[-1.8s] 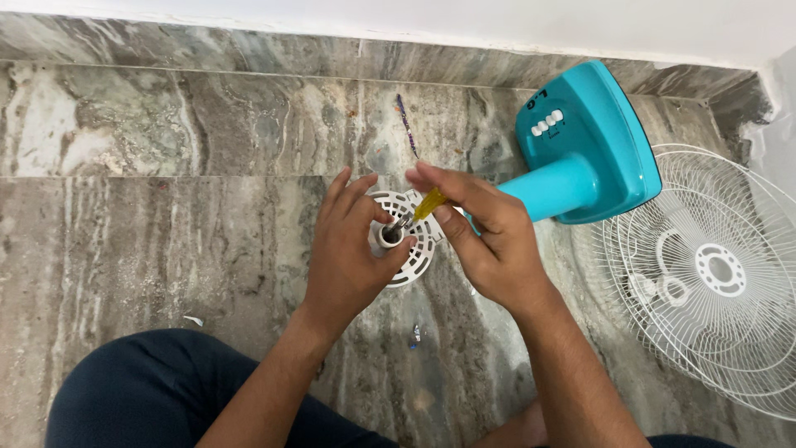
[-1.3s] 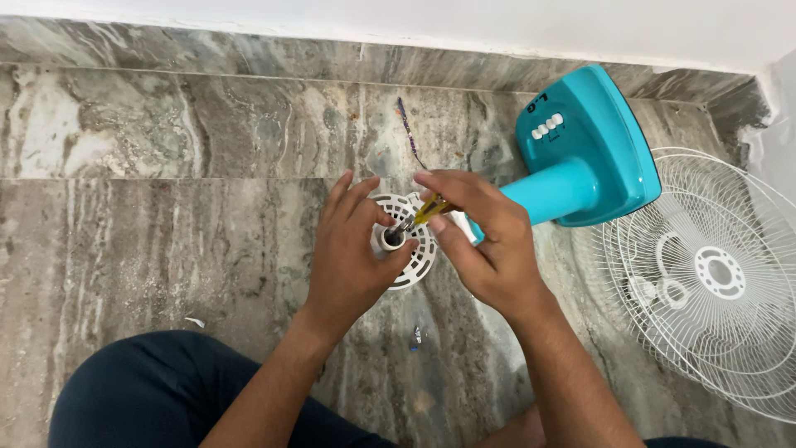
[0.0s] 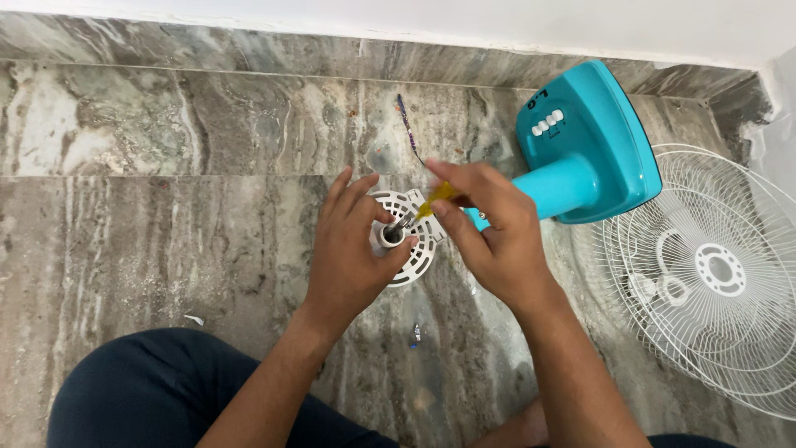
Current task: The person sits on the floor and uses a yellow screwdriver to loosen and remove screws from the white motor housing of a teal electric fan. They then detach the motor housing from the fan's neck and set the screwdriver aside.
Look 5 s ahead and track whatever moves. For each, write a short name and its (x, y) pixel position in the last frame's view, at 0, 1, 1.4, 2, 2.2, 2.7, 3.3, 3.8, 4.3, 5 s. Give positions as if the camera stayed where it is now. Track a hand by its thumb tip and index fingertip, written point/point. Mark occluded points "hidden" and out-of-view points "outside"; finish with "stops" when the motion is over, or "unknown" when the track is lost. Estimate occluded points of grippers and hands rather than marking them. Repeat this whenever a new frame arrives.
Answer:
yellow screwdriver: (429, 204) (430, 208) (429, 204) (429, 203) (430, 206) (430, 203) (425, 205) (436, 209) (411, 173) (221, 226)
left hand: (411, 238)/(384, 221) (408, 238)/(384, 220) (410, 238)/(384, 220) (410, 238)/(385, 219) (411, 239)/(385, 222) (413, 238)/(386, 221) (409, 239)/(384, 220) (408, 240)/(383, 221) (384, 204)/(389, 179) (217, 214)/(206, 202)
right hand: (434, 207)/(433, 167) (435, 203)/(432, 166) (434, 205)/(425, 164) (436, 202)/(436, 159) (433, 206)/(441, 170) (445, 196)/(437, 159) (436, 208)/(435, 175) (442, 197)/(461, 171) (449, 200)/(473, 206) (242, 234)/(246, 230)

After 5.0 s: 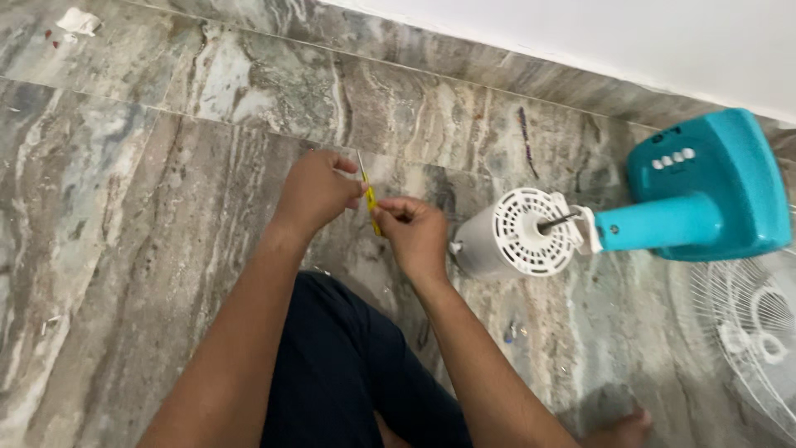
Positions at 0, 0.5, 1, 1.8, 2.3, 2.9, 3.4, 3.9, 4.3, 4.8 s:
yellow screwdriver: (369, 198) (365, 230) (373, 211) stops
teal table fan with white motor housing: (653, 225) (653, 225) (653, 225) (653, 225) (643, 227) (624, 233) (622, 226) (629, 228) (643, 232) (624, 220)
left hand: (361, 187)/(350, 176) (363, 207)/(355, 198) (500, 196)/(494, 177) (616, 214)/(624, 195) (586, 233)/(571, 214) (566, 240)/(551, 226) (573, 235)/(566, 218) (591, 292)/(593, 266) (571, 212)/(557, 206) (544, 183)/(532, 198)
right hand: (377, 210)/(377, 207) (373, 220)/(378, 215) (504, 208)/(500, 203) (657, 234)/(651, 231) (617, 243)/(626, 228) (598, 259)/(631, 219) (600, 256)/(631, 221) (606, 254)/(633, 218) (710, 207)/(773, 171) (712, 200)/(755, 200)

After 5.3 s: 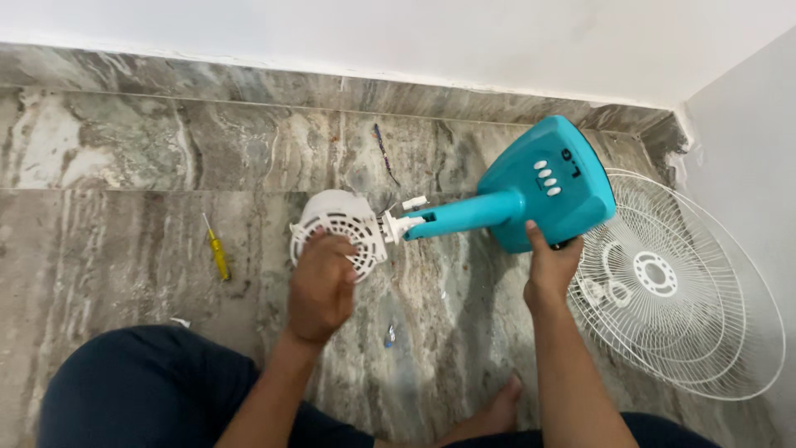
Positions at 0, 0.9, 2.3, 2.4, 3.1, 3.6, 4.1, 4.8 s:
teal table fan with white motor housing: (456, 215) (435, 220) (445, 232) (446, 234) (441, 243) (435, 247) stops
white wing knob: (415, 202) (415, 202) (415, 202) (415, 202) (415, 202) (386, 209) stops
left hand: (355, 265)/(354, 267) (358, 269)/(361, 254) (377, 249)/(379, 242) (380, 251)/(381, 243) (383, 255)/(381, 219) (383, 264)/(384, 231) (381, 259)/(391, 219) (379, 255)/(393, 222)
right hand: (530, 225)/(566, 219) (529, 237)/(582, 213) (414, 255)/(405, 214) (416, 257)/(410, 216) (413, 255)/(420, 227) (417, 232)/(415, 225) (415, 234)/(423, 218) (417, 236)/(413, 224)

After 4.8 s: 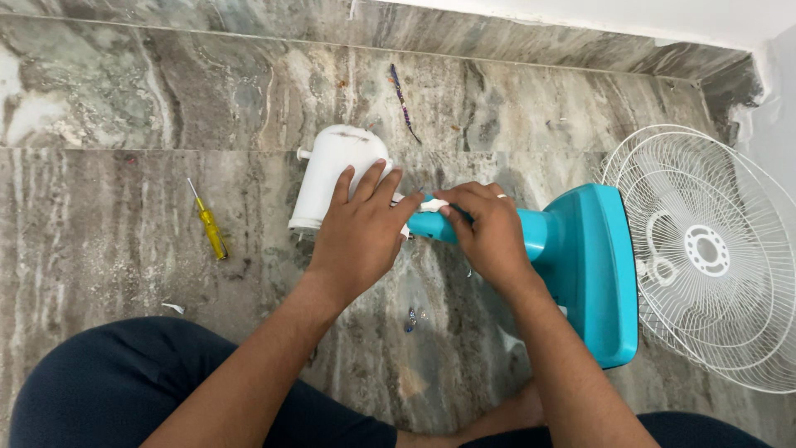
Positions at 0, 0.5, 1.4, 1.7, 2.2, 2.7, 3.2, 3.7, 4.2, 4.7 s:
right hand: (445, 211)/(441, 196) (431, 224)/(444, 203) (442, 212)/(444, 194) (444, 210)/(451, 197) (450, 203)/(451, 192) (447, 206)/(449, 195) (433, 222)/(449, 189) (431, 225)/(448, 189) (450, 207)/(449, 183) (449, 208)/(449, 184)

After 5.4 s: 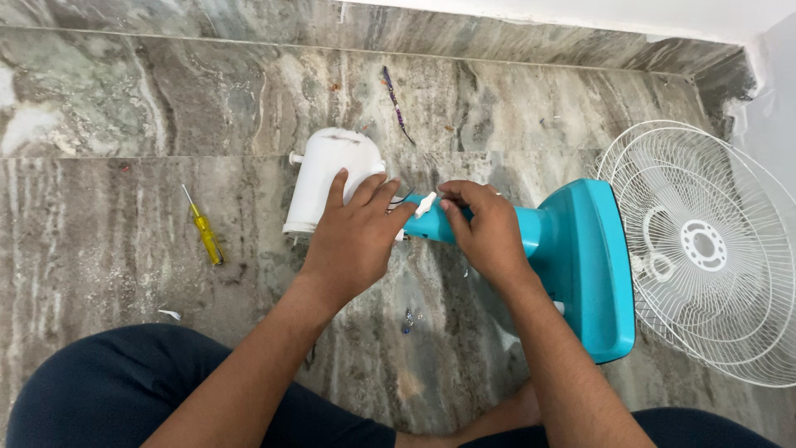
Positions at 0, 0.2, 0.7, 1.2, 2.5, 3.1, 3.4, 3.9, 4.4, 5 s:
right hand: (441, 205)/(443, 188) (428, 216)/(442, 188) (437, 216)/(440, 185) (439, 206)/(440, 189) (429, 222)/(438, 191) (433, 215)/(440, 188) (441, 205)/(440, 187) (440, 208)/(441, 186) (439, 211)/(442, 185) (428, 221)/(439, 188)

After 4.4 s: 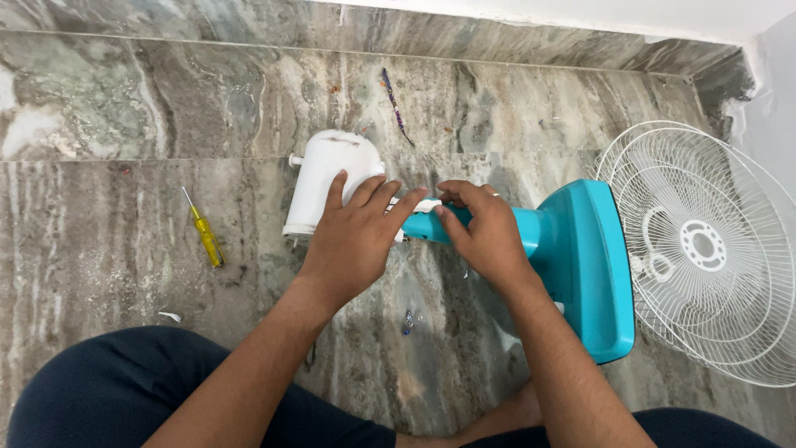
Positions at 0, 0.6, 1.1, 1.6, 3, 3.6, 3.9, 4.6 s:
left hand: (388, 229)/(416, 192) (387, 226)/(415, 208) (390, 228)/(414, 207) (386, 228)/(412, 197) (389, 227)/(412, 205) (387, 226)/(411, 203) (387, 231)/(417, 200) (386, 230)/(416, 195)

